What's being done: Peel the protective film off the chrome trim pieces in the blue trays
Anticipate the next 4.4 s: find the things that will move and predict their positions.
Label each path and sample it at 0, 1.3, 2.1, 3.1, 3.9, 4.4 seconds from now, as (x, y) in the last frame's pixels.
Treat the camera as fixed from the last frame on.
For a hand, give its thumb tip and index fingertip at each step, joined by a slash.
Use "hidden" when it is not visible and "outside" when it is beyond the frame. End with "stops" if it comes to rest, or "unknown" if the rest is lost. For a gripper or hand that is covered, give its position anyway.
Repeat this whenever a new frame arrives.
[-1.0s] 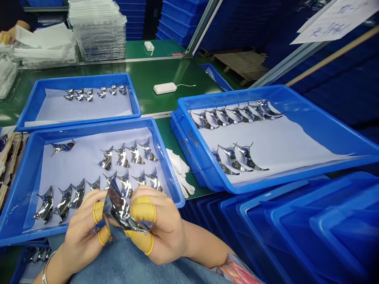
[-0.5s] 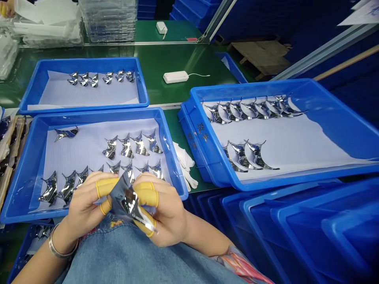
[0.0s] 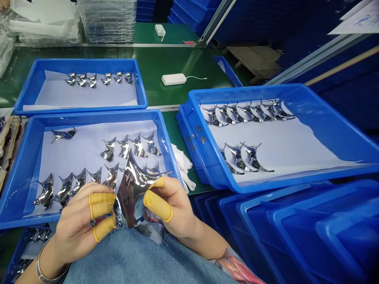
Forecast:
chrome trim piece: (131, 186) (119, 191) (118, 197) (106, 194) (98, 176) (95, 153)
left hand: (113, 217)/(117, 212) (118, 220)/(120, 203) (108, 205)/(117, 207) unknown
right hand: (142, 197)/(141, 199) (119, 186)/(117, 190) (127, 192)/(130, 195) (123, 196)/(120, 197) (120, 191)/(110, 184) (130, 188)/(122, 180)

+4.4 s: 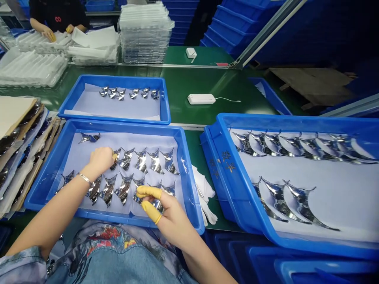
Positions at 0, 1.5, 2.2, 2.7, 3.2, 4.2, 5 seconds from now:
chrome trim piece: (89, 138) (92, 163) (120, 203) (138, 202) (137, 206) (137, 198) (142, 204)
left hand: (112, 154)/(109, 152) (86, 150)/(97, 153) (119, 184)/(133, 182) (125, 226)/(134, 208) (131, 230)/(131, 226) (126, 226)/(129, 222) (134, 237)/(136, 221)
right hand: (144, 201)/(136, 191) (136, 189)/(128, 179) (125, 203)/(127, 211) (140, 232)/(148, 229) (136, 232)/(148, 233) (145, 216)/(141, 219) (157, 206)/(151, 202)

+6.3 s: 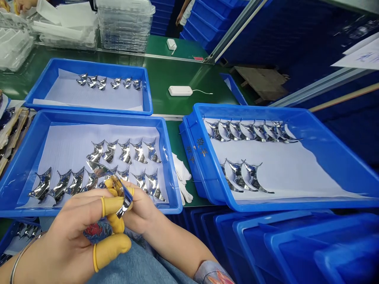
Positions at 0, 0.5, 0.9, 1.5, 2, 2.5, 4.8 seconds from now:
chrome trim piece: (121, 193) (122, 192) (116, 191) (115, 193) (119, 184) (98, 188) (83, 152)
left hand: (120, 240)/(128, 207) (104, 208)/(114, 211) (107, 191)/(114, 190) (107, 190)/(113, 191) (100, 221)/(114, 221) (93, 191)/(93, 188) (63, 195)/(62, 187)
right hand: (112, 187)/(110, 189) (130, 177)/(128, 181) (127, 185)/(129, 188) (124, 187)/(116, 188) (120, 190)/(121, 198) (121, 197)/(111, 182) (169, 166)/(171, 157)

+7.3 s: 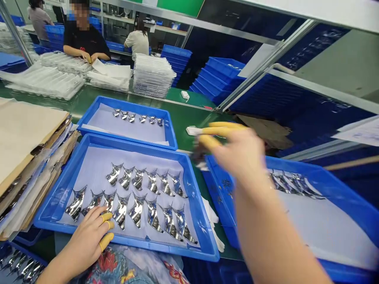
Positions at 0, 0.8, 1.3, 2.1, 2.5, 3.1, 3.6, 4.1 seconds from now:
chrome trim piece: (200, 151) (98, 170) (100, 170) (108, 169) (133, 199) (143, 206) (142, 199) (139, 124)
left hand: (110, 232)/(114, 229) (111, 225)/(114, 224) (111, 226)/(114, 225) (101, 175)/(97, 176) (118, 198)/(114, 209) (123, 213)/(126, 227) (122, 207)/(126, 210) (107, 158)/(105, 157)
right hand: (179, 139)/(175, 138) (102, 161)/(105, 159) (140, 147)/(138, 145) (181, 187)/(179, 185) (145, 244)/(143, 225) (158, 250)/(154, 244) (162, 236)/(154, 235) (141, 128)/(140, 128)

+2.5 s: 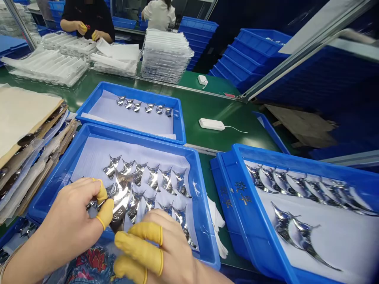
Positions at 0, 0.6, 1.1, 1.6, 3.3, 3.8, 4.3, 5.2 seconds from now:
chrome trim piece: (121, 200) (126, 213) (126, 204) (141, 114) hidden (110, 98) stops
chrome trim piece: (256, 177) (256, 177) (256, 177) (256, 177) (256, 177) (261, 177) (184, 136) (98, 164)
left hand: (103, 198)/(97, 211) (102, 220)/(104, 235) (101, 212)/(108, 214) (107, 150)/(104, 148) unknown
right hand: (119, 264)/(120, 238) (133, 275)/(128, 267) (145, 253)/(132, 252) (142, 118)/(142, 118) (266, 150)/(268, 147) (250, 161)/(252, 159) (195, 126)/(195, 133) (174, 137)/(176, 135)

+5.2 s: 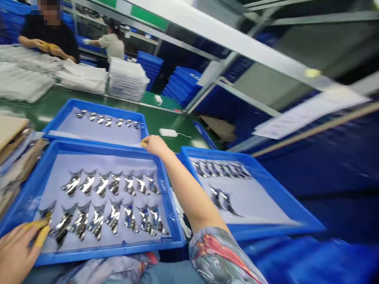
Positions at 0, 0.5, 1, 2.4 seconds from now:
chrome trim piece: (198, 168) (204, 170) (194, 141) (56, 178)
right hand: (142, 147)/(143, 145) (201, 162)/(204, 159) (147, 150)/(149, 152) (174, 197)/(173, 194)

